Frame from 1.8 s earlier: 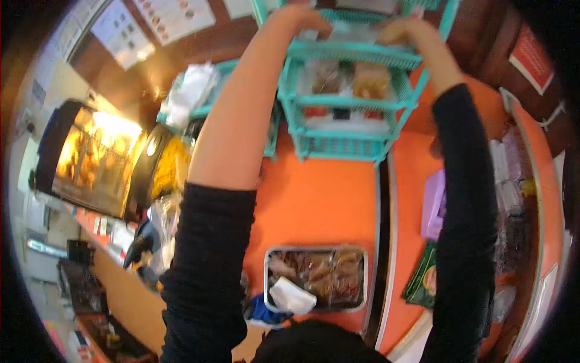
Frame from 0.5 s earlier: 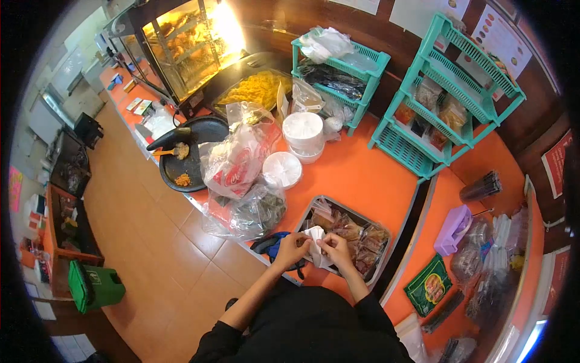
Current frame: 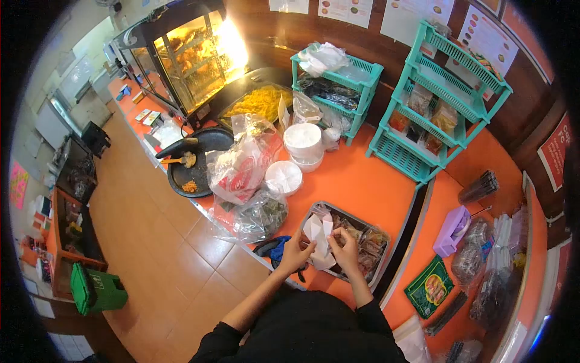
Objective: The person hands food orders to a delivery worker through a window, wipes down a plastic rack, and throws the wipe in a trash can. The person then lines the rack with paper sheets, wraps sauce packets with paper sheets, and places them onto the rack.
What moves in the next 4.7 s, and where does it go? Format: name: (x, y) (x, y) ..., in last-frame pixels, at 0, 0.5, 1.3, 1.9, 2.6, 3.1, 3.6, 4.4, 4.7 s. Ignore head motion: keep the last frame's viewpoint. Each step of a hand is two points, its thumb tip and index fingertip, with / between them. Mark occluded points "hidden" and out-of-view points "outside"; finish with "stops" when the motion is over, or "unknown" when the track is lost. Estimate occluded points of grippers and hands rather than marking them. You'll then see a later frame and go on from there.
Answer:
white paper sheet: (318, 232) (300, 225) (187, 259) (173, 274) (170, 290) (180, 279) (191, 267) (459, 84) (450, 82)
left hand: (315, 239)/(310, 235) (264, 228)/(263, 227) (185, 283)/(192, 265) (162, 294)/(167, 276) (154, 298)/(153, 288) unknown
right hand: (329, 235)/(332, 236) (326, 233)/(335, 230) (201, 265)/(194, 246) (194, 263)/(184, 244) (191, 289)/(183, 285) unknown

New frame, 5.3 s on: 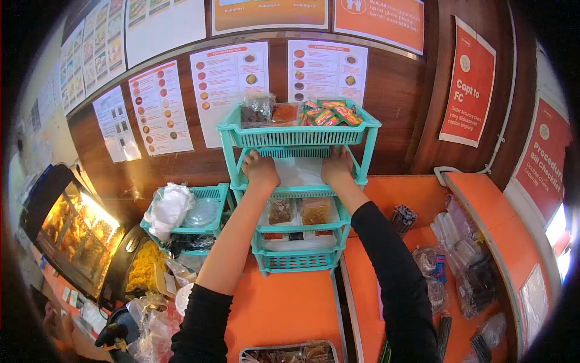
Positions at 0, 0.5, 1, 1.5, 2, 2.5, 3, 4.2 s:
left hand: (269, 177)/(266, 167) (286, 185)/(283, 165) (275, 186)/(278, 167) (258, 183)/(272, 164) (265, 187)/(272, 158) outside unknown
right hand: (325, 166)/(327, 159) (295, 185)/(300, 170) (327, 186)/(320, 162) (338, 182)/(318, 164) (330, 176)/(313, 158) (430, 141)/(426, 144) (547, 99)/(541, 94) outside

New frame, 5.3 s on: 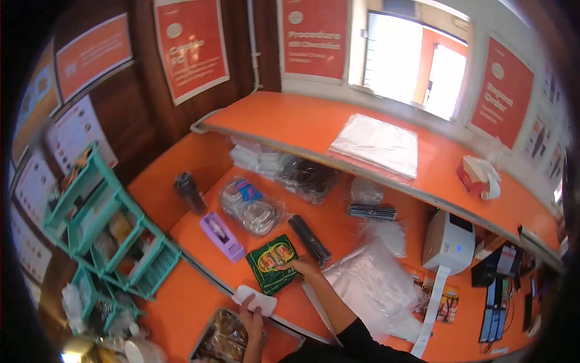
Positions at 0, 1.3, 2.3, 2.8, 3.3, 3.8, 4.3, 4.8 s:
stack of folded white paper sheets: (255, 300) (248, 285) stops
green printed packet: (274, 263) (272, 277) stops
left hand: (256, 305)/(253, 294) outside outside outside outside outside outside outside
right hand: (278, 266)/(285, 260) (221, 358)/(217, 356) outside (204, 362)/(199, 359) outside outside (206, 361)/(203, 355) outside

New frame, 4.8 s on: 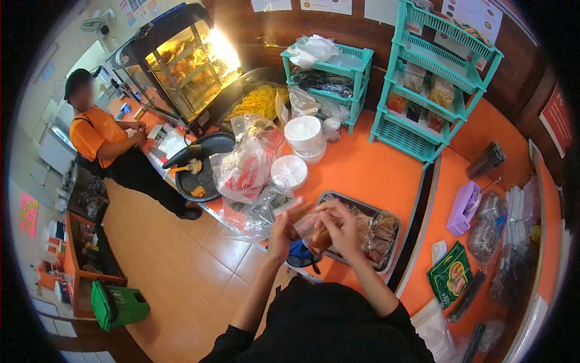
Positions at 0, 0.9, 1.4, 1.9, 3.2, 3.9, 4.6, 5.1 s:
bunch of brown sauce packets: (295, 222) (271, 220) (279, 222) (316, 232) (285, 213) (308, 224) (242, 206) (303, 213)
left hand: (284, 207)/(301, 198) (242, 214)/(260, 195) (263, 212)/(280, 204) (301, 219)/(326, 214) (271, 201)/(286, 192) (297, 212)/(313, 209) (221, 202)/(237, 193) (294, 201)/(308, 199)
right hand: (322, 211)/(321, 208) (345, 220)/(350, 212) (333, 226)/(336, 226) (328, 215)/(327, 214) (334, 205)/(336, 204) (314, 207)/(314, 205) (339, 201)/(344, 202) (316, 204)/(314, 204)

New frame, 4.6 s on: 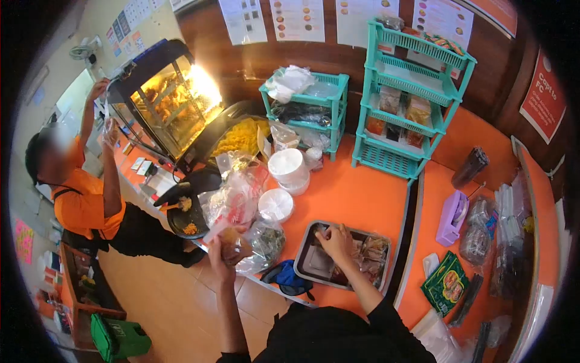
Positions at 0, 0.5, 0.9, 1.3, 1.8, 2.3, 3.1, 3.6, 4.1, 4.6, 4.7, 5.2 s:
bunch of brown sauce packets: (232, 244) (291, 245) (308, 253) (253, 252) (261, 249) (311, 252) (262, 251) (288, 244) (322, 255) (327, 251) (328, 248) (361, 231)
left hand: (212, 242)/(227, 232) (281, 236)/(295, 231) (298, 240)/(315, 237) (240, 247)/(256, 237) (247, 242)/(259, 231) (296, 242)/(312, 238) (248, 243)/(262, 231) (274, 233)/(288, 227) (313, 242)/(326, 242) (322, 242)/(330, 243) (320, 237)/(330, 235) (362, 217)/(373, 214)
right hand: (326, 229)/(331, 229) (302, 237)/(301, 237) (315, 237)/(313, 233) (331, 232)/(336, 234) (325, 232)/(325, 230) (316, 235)/(316, 233) (334, 240)/(343, 241) (349, 225)/(349, 225) (333, 238)/(332, 235) (340, 236)/(345, 234) (347, 236)/(354, 233) (373, 219)/(375, 211)

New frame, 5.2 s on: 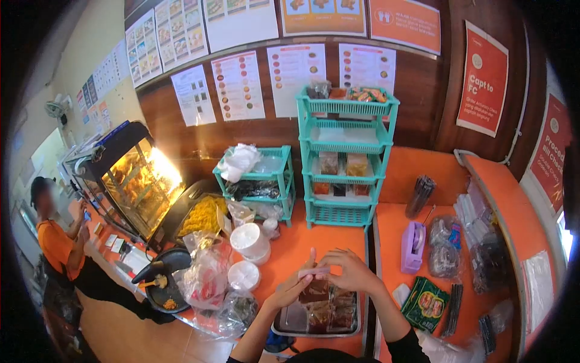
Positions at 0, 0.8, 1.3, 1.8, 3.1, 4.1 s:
bunch of brown sauce packets: (314, 286) (332, 249) (335, 237) (334, 179) (320, 129) hidden
left hand: (312, 275)/(324, 269) (322, 246)/(317, 223) (331, 224)/(330, 218) (326, 171)/(320, 163) (307, 271)/(312, 269) (219, 343)/(225, 341)
right hand: (321, 274)/(322, 267) (337, 237)/(340, 232) (341, 226)/(344, 219) (340, 171)/(337, 170) (319, 116)/(322, 114) (152, 332)/(147, 323)

